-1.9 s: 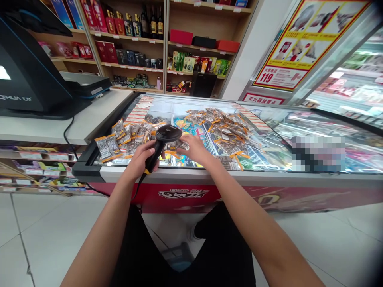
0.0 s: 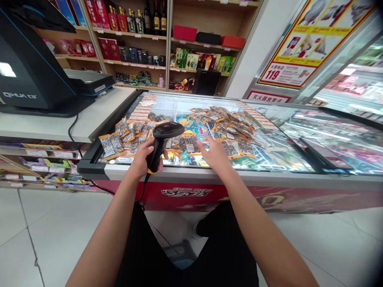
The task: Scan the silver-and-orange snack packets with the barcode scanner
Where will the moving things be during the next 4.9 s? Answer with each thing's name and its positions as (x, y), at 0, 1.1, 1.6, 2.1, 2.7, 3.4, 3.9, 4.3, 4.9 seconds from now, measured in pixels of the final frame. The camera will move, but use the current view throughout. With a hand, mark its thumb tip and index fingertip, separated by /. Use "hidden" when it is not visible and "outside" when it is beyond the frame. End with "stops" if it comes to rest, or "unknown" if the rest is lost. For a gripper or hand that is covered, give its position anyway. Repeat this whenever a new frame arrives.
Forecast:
black handheld barcode scanner: (163, 138) (173, 147) (175, 148) (166, 139) (165, 138) (168, 140) (175, 149) (172, 145) (166, 139)
silver-and-orange snack packet: (230, 148) (205, 127) (203, 126) (190, 137) (193, 144) hidden hidden hidden hidden
silver-and-orange snack packet: hidden hidden hidden hidden hidden (223, 139) (204, 129) (197, 125) (194, 145)
left hand: (155, 147)/(164, 145) (164, 154)/(171, 156) (166, 154)/(170, 158) (160, 146)/(165, 148) (159, 146)/(165, 147) (160, 149)/(167, 149) (166, 155)/(171, 160) (164, 152)/(169, 154) (160, 147)/(164, 148)
right hand: (199, 142)/(203, 135) (199, 125)/(202, 124) (197, 125)/(204, 126) (181, 137)/(196, 124) (226, 149)/(228, 146) (216, 144)/(222, 138) (196, 128)/(200, 126) (192, 128)/(196, 124) (227, 136)/(231, 132)

